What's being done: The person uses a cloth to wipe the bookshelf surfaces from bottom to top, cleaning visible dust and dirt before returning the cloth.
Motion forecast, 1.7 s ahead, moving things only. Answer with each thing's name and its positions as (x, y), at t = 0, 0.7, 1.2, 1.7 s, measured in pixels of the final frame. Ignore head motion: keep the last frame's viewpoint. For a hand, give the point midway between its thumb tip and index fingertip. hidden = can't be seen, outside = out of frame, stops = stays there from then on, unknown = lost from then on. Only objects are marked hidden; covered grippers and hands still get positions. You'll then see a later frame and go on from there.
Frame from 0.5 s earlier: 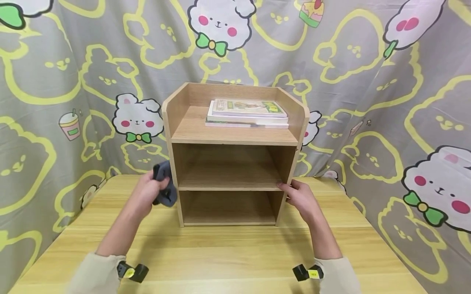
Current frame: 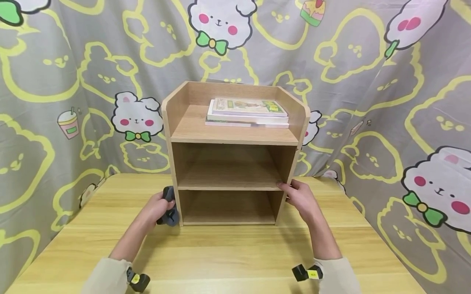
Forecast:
dark gray cloth: (169, 207) (150, 219) hidden hidden
left hand: (173, 202) (154, 211) unknown

